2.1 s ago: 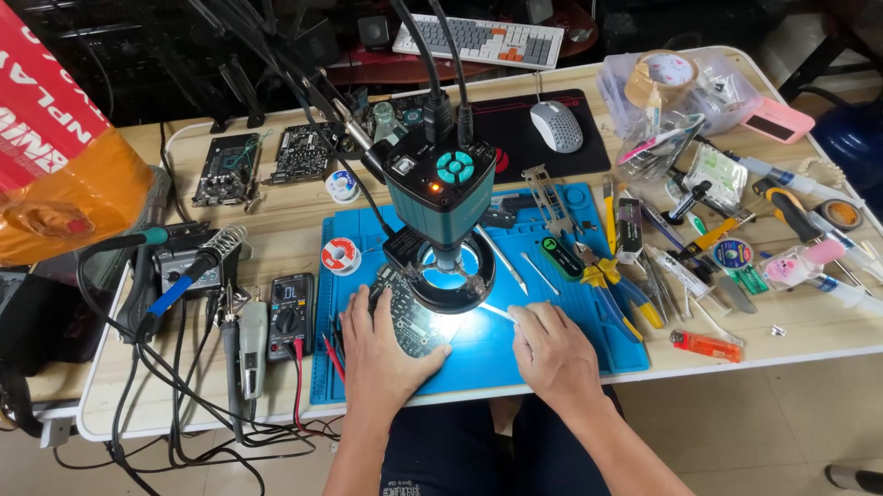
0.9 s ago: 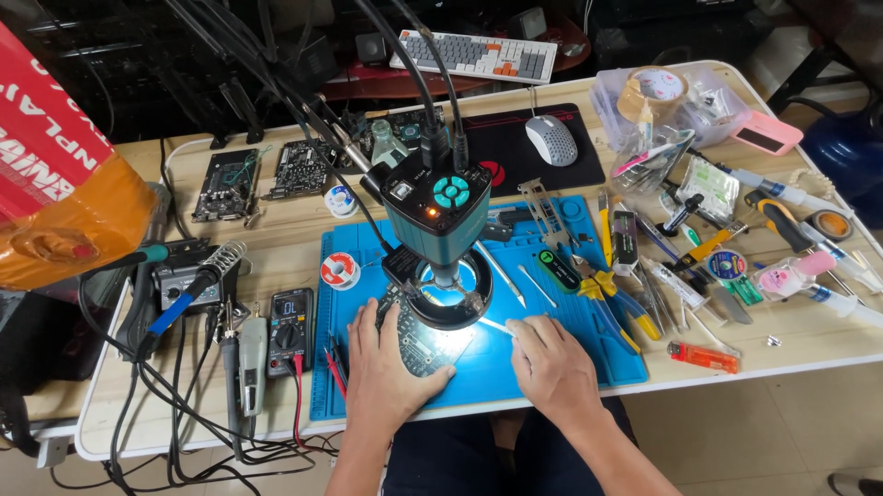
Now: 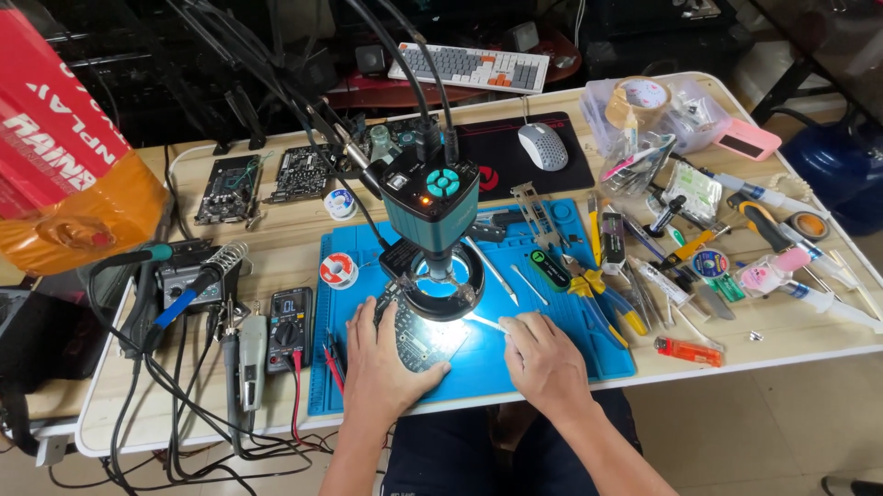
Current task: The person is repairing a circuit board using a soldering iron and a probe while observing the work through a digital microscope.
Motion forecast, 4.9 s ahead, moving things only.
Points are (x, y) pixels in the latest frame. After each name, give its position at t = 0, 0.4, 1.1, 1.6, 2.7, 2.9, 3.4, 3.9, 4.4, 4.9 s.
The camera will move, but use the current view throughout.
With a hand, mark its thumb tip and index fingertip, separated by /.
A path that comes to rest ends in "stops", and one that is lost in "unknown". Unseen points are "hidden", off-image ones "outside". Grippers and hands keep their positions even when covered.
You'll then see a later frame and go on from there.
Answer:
white toothbrush with green bristles: (505, 329) (505, 330) (505, 328) (504, 336) (504, 336) (500, 338) (496, 344) (498, 340) (496, 342) (487, 359)
left hand: (448, 365)/(392, 304) (449, 367)/(394, 304) (450, 366)/(392, 304) (451, 366)/(393, 304) (450, 366)/(393, 304) (450, 367)/(393, 303) (450, 366)/(394, 303) (450, 367)/(394, 303) (450, 367)/(393, 303) (454, 377)/(416, 320)
right hand: (516, 333)/(504, 319) (515, 333)/(503, 318) (514, 336)/(502, 320) (514, 344)/(499, 330) (506, 346)/(495, 329) (506, 347)/(492, 333) (504, 351)/(490, 339) (504, 348)/(493, 334) (502, 349)/(488, 335) (493, 368)/(480, 356)

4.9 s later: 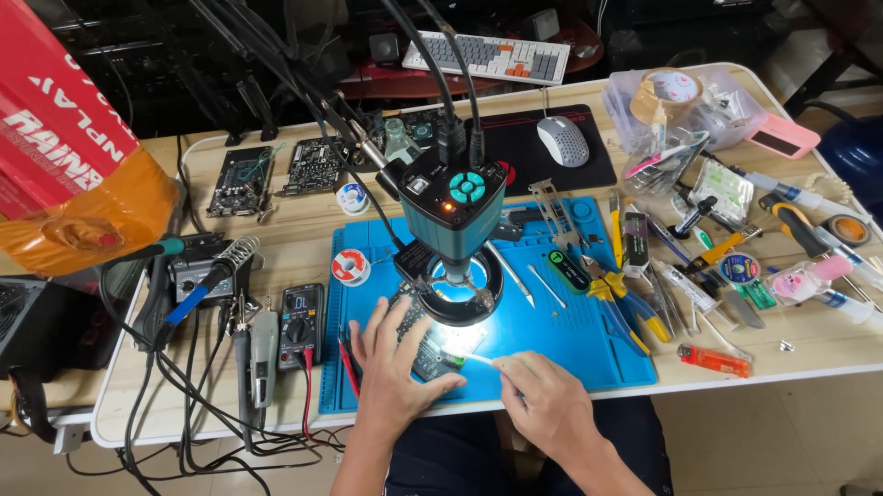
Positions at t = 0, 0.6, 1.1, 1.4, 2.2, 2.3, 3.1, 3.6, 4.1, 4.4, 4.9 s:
white toothbrush with green bristles: (502, 364) (515, 359) (509, 348) (505, 353) (506, 356) (505, 353) (518, 354) (513, 356) (536, 333) (538, 329) (519, 345)
left hand: (467, 381)/(429, 321) (427, 351)/(437, 339) (469, 375)/(405, 297) stops
right hand: (508, 373)/(495, 361) (525, 366)/(509, 351) (512, 347)/(495, 331) (511, 355)/(494, 339) (511, 365)/(496, 342) (509, 357)/(493, 340) (526, 364)/(513, 341) (519, 364)/(504, 344) (540, 339)/(527, 314) (548, 339)/(530, 319) (527, 353)/(508, 333)

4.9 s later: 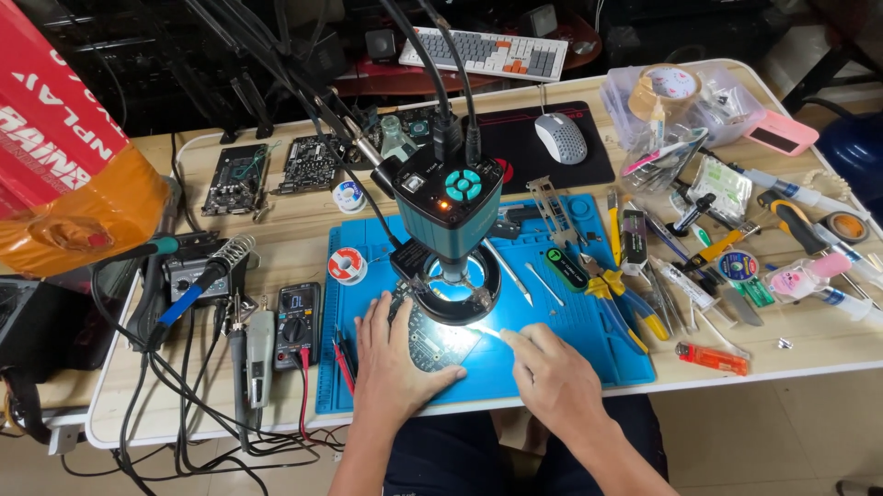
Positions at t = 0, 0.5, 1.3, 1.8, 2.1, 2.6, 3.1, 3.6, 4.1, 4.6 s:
white toothbrush with green bristles: (516, 343) (520, 331) (516, 346) (513, 347) (512, 350) (514, 376) (527, 446) (525, 359) (506, 370) (504, 375)
left hand: (464, 370)/(406, 300) (463, 370)/(407, 301) (464, 369)/(407, 301) (464, 370)/(406, 300) (464, 370)/(407, 301) (469, 392)/(426, 309) (491, 429)/(477, 444) (448, 367)/(394, 316) (465, 376)/(394, 310) (465, 376)/(394, 311)
right hand: (524, 351)/(506, 331) (529, 342)/(512, 319) (527, 356)/(506, 331) (524, 357)/(502, 335) (523, 358)/(502, 337) (526, 386)/(506, 367) (536, 456)/(520, 439) (543, 383)/(529, 351) (514, 378)/(499, 356) (515, 386)/(498, 364)

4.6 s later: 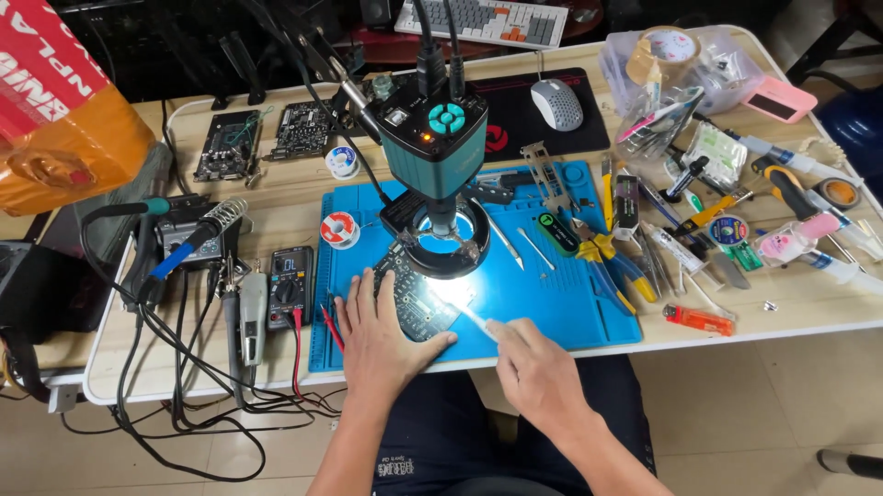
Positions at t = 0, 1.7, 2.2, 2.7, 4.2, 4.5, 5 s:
white toothbrush with green bristles: (494, 333) (542, 273) stops
translucent flux syringe: (679, 249) (679, 249) (679, 249) (679, 249) (677, 246) (699, 278) (717, 274)
left hand: (456, 336)/(386, 272) (450, 329)/(398, 273) (452, 333)/(401, 273) (454, 335)/(395, 270) (458, 329)/(400, 266) (458, 327)/(399, 263) (459, 324)/(406, 267)

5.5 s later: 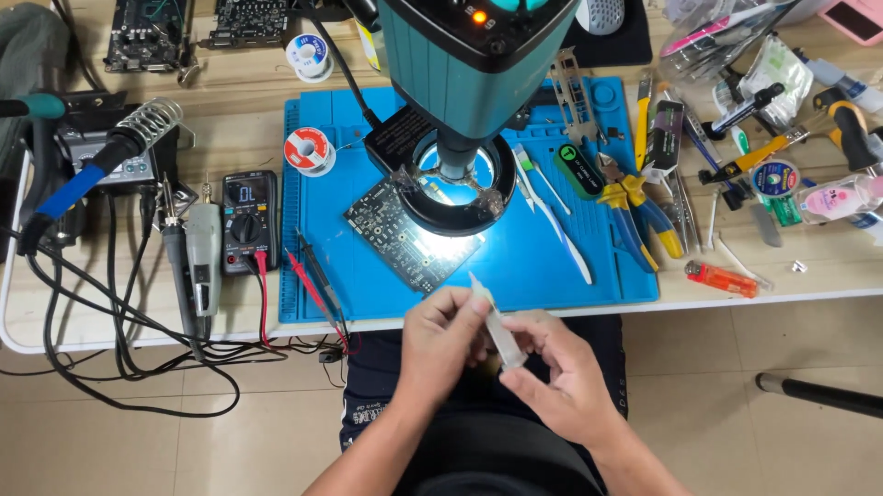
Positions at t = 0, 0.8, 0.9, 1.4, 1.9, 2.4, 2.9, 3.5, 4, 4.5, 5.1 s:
translucent flux syringe: (499, 331) (516, 261) (517, 262) (512, 264) (511, 257) (513, 258) (509, 259) stops
left hand: (487, 298)/(487, 319) (459, 271)/(391, 210) (463, 272)/(389, 210) (462, 276)/(379, 209) (471, 273)/(371, 198) (463, 269)/(376, 195) stops
right hand: (507, 367)/(502, 329) (552, 285)/(525, 251) (550, 283)/(524, 249) (547, 286)/(520, 255) (543, 283)/(515, 255) (543, 285)/(514, 254) (538, 284)/(509, 253) (532, 283)/(504, 252) stops

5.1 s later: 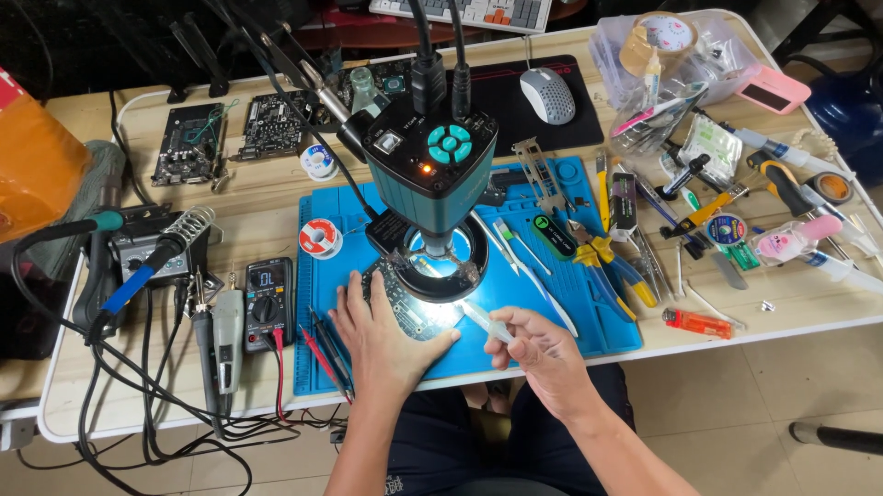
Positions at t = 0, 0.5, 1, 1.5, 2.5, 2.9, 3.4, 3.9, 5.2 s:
dark green circuit board: (417, 300) (416, 301) (416, 300) (418, 296) (401, 304) (401, 304) (401, 304) (419, 306) (447, 323)
translucent flux syringe: (487, 321) (489, 322) (499, 330) (680, 258) stops
blue-handled soldering iron: (143, 270) (143, 270) (143, 270) (143, 270) (136, 276) (53, 357) (412, 405) (535, 375) (516, 353)
left hand: (457, 331)/(373, 274) (457, 332)/(373, 274) (457, 332)/(373, 274) (463, 332)/(374, 273) (127, 298)/(110, 283) (12, 393)/outside (447, 485)/(422, 462) (381, 345)/(412, 262) (444, 384)/(407, 287)
right hand: (513, 343)/(489, 317) (513, 343)/(490, 317) (530, 356)/(505, 325) (659, 304)/(668, 271) (639, 327)/(656, 308) (511, 413)/(506, 397) (405, 428)/(413, 399) (521, 392)/(525, 363) (500, 357)/(499, 333)

